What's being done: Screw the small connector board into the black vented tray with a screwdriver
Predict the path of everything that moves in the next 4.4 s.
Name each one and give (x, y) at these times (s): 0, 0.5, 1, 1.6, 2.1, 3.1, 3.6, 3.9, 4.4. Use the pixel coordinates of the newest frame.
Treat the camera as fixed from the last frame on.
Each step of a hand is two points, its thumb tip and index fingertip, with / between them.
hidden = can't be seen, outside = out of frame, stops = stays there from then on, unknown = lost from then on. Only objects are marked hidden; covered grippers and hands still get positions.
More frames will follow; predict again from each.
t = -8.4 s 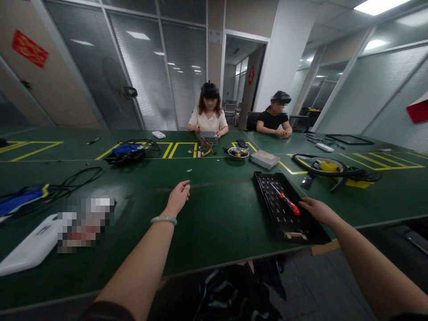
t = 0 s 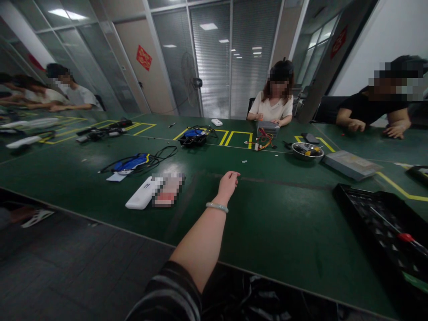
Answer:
black vented tray: hidden hidden (311, 220) (269, 204) (267, 201) stops
red and black screwdriver: hidden hidden (315, 216) (272, 197) (271, 194) (270, 190) stops
small green and gold connector board: hidden hidden (305, 238) (264, 219) (261, 216) (268, 210) (267, 210) (268, 211) (270, 218)

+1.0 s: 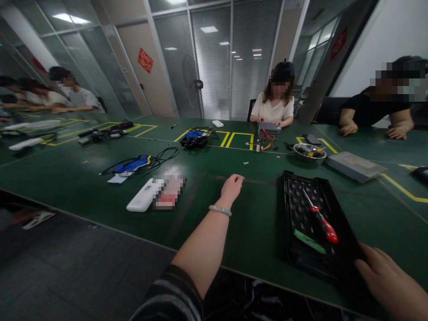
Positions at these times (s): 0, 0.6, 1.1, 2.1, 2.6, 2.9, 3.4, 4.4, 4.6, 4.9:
black vented tray: (316, 223) (272, 207) (271, 204) stops
red and black screwdriver: (320, 218) (275, 199) (274, 196) (274, 193) stops
small green and gold connector board: (310, 242) (267, 222) (264, 219) (271, 213) (270, 213) (271, 214) (273, 221) (268, 238) stops
left hand: (241, 179)/(244, 180) (252, 181)/(248, 179) stops
right hand: (354, 253)/(345, 245) (304, 225)/(299, 218) (293, 200)/(291, 189) (276, 217)/(268, 210) (278, 212)/(273, 210) (273, 216)/(270, 210) (277, 227)/(275, 220) (274, 233)/(269, 236) stops

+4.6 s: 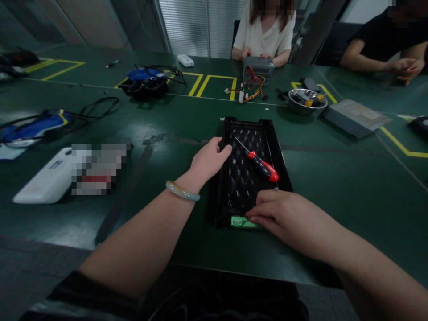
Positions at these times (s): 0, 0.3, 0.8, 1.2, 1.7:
small green and gold connector board: (245, 222) (245, 222) (244, 213) stops
right hand: (255, 217)/(247, 220) (254, 217)/(248, 218) (253, 220)/(252, 222) (252, 220)/(244, 211) (252, 212)/(247, 213)

